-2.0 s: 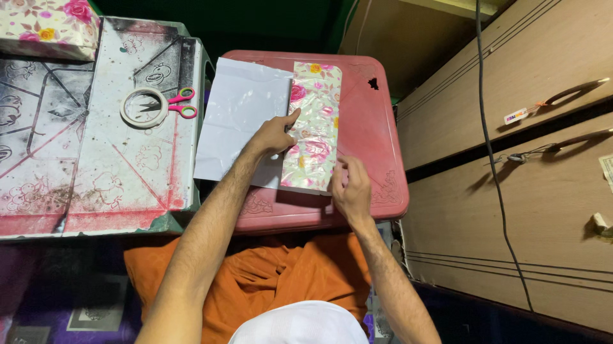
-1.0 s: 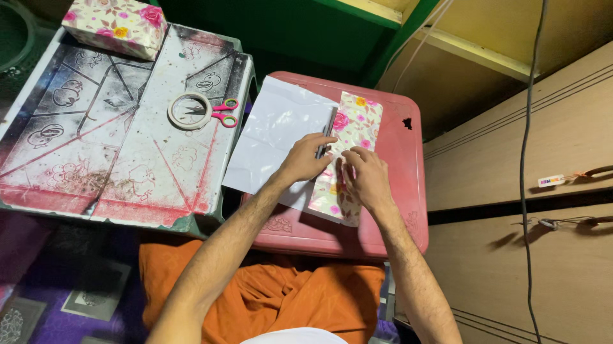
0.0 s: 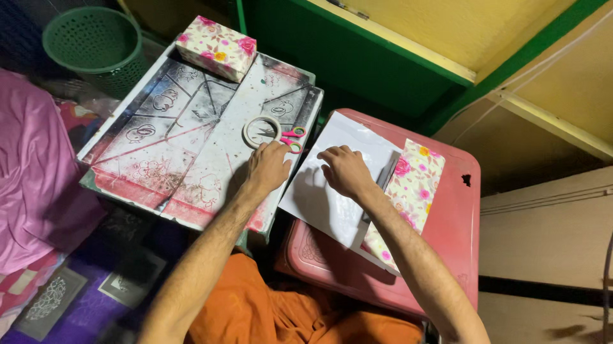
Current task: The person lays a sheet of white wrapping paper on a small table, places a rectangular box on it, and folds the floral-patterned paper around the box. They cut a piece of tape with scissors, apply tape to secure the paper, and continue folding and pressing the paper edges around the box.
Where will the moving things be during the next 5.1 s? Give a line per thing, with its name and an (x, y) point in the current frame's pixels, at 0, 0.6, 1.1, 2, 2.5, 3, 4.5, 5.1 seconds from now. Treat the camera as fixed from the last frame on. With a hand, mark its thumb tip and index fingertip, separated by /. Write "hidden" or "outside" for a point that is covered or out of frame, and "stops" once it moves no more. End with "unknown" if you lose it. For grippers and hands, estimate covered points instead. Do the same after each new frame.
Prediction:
roll of tape: (262, 132) (263, 136) (263, 135) (260, 120) (324, 187) (329, 209) (324, 225) (324, 235)
pink-handled scissors: (283, 137) (284, 142) (286, 140) (311, 153) (383, 159) (381, 197) (365, 217) (367, 232)
left hand: (290, 162)/(289, 151) (270, 153)/(269, 143) (270, 150)/(266, 144) (247, 136)/(250, 121) (308, 189)/(321, 187) (330, 206)/(325, 192) (328, 220)/(330, 197) (333, 230)/(339, 205)
right hand: (325, 168)/(320, 157) (292, 150)/(290, 135) (291, 146)/(292, 132) (318, 178)/(318, 160) (359, 192)/(367, 163) (354, 230)/(365, 207) (352, 246)/(359, 223) (378, 260)/(366, 233)

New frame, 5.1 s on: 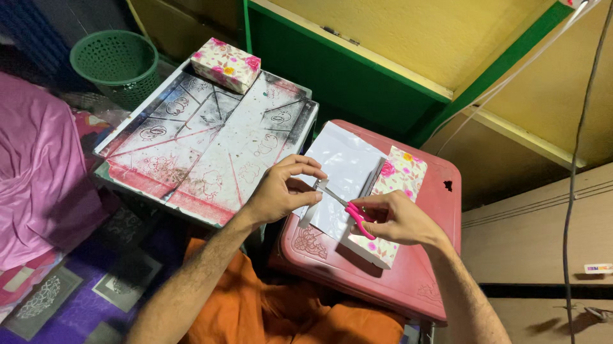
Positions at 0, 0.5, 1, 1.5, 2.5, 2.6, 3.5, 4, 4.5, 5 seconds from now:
roll of tape: (311, 205) (306, 206) (293, 208) (264, 204) (228, 177) stops
pink-handled scissors: (349, 206) (346, 207) (335, 210) (324, 196) (266, 161) stops
small piece of clear tape: hidden hidden hidden (283, 183) hidden hidden (287, 157) (374, 169) (414, 176) (397, 170)
left hand: (319, 199)/(324, 178) (314, 200)/(320, 180) (305, 203)/(315, 182) (276, 195)/(287, 174) (253, 172)/(259, 159) (253, 172)/(259, 160) (281, 174)/(284, 155) (353, 186)/(344, 170) (385, 189)/(370, 173) (380, 182)/(372, 173)
right hand: (357, 227)/(348, 207) (357, 223)/(347, 209) (346, 231)/(345, 220) (324, 221)/(329, 199) (274, 173)/(279, 167) (275, 172)/(279, 166) (291, 155)/(288, 150) (379, 167)/(376, 163) (420, 177)/(419, 173) (402, 170)/(399, 167)

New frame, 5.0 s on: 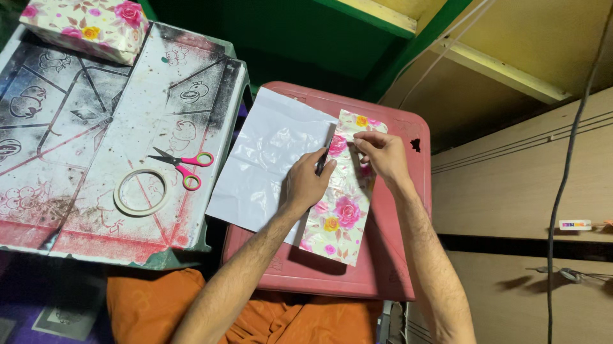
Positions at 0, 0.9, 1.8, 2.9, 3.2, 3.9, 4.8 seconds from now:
small piece of clear tape: (352, 141) (336, 136) (332, 142) (335, 141) (335, 141) hidden hidden
left hand: (334, 163)/(323, 150) (333, 165)/(328, 147) (332, 165)/(321, 142) (333, 167)/(330, 146) (333, 168)/(332, 146) (332, 165)/(327, 147) (319, 211)/(312, 188)
right hand: (358, 141)/(355, 137) (344, 136)/(343, 135) (334, 143)/(342, 130) (335, 144)/(349, 134) (341, 139)/(347, 134) (344, 137)/(346, 133) (330, 200)/(341, 171)

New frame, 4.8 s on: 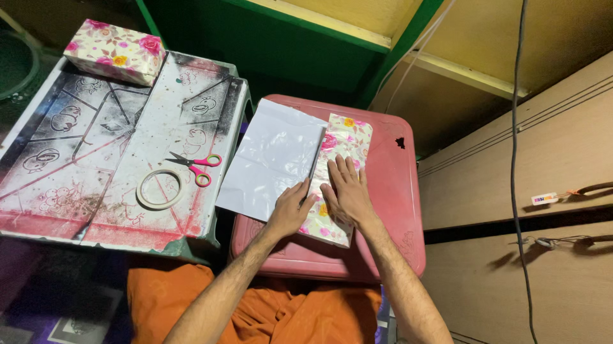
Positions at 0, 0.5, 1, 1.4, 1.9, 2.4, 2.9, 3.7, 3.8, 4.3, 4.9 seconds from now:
roll of tape: (160, 188) (160, 188) (160, 188) (160, 188) (158, 188) (172, 191) (230, 188) (236, 191) (238, 191) (246, 194) (238, 192)
left hand: (314, 197)/(307, 179) (310, 197)/(307, 182) (312, 195)/(310, 179) (297, 195)/(296, 183) (194, 198)/(184, 182) (175, 193)/(171, 188) (189, 200)/(206, 189) (264, 222)/(259, 210) (267, 223)/(263, 211) (268, 227)/(271, 210) (265, 224)/(262, 208)
right hand: (324, 187)/(332, 161) (323, 188)/(330, 162) (322, 187)/(330, 162) (314, 189)/(314, 172) (254, 201)/(251, 187) (231, 208)/(231, 187) (257, 191)/(255, 171) (272, 215)/(277, 195) (276, 216)/(282, 198) (283, 218)/(290, 212) (283, 208)/(285, 203)

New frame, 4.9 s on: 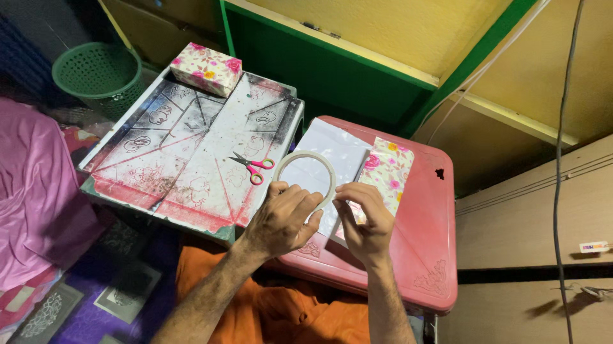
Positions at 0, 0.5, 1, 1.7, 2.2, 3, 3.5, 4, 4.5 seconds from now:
roll of tape: (304, 180) (280, 210) hidden hidden hidden hidden hidden hidden (256, 172)
pink-handled scissors: (248, 163) (248, 163) (248, 163) (247, 162) (245, 161) (276, 179) (286, 188) (290, 191) (291, 190)
left hand: (319, 212)/(321, 197) (304, 198)/(304, 189) (269, 196)/(267, 194) (231, 176)/(229, 178) (226, 169)/(225, 171) (243, 153)/(243, 155) (263, 162)/(261, 161) (266, 164)/(263, 164) (271, 170)/(269, 158)
right hand: (337, 201)/(340, 196) (314, 198)/(316, 191) (282, 193)/(284, 179) (256, 176)/(258, 165) (253, 175)/(254, 159) (283, 200)/(273, 186) (295, 214)/(282, 195) (298, 217)/(286, 199) (299, 215)/(286, 198)

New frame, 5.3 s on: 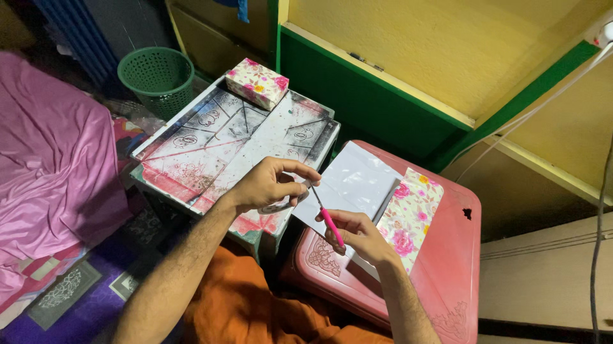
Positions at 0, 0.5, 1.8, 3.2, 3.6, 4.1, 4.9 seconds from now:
roll of tape: (279, 202) (277, 201) (233, 178) stops
pink-handled scissors: (323, 210) (318, 208) (284, 175) (268, 177) (273, 175) stops
small piece of clear tape: hidden (308, 181) (258, 158) (259, 168) (282, 167) (336, 202) (407, 230)
left hand: (303, 191)/(317, 181) (297, 191)/(313, 178) (250, 175)/(258, 156) (255, 180)/(259, 165) (281, 189)/(274, 154) (334, 219)/(340, 182) (370, 232)/(372, 223)
right hand: (330, 232)/(317, 216) (327, 227)/(314, 217) (283, 191)/(292, 177) (273, 191)/(278, 176) (293, 173)/(288, 167) (341, 206)/(342, 200) (406, 238)/(418, 220)

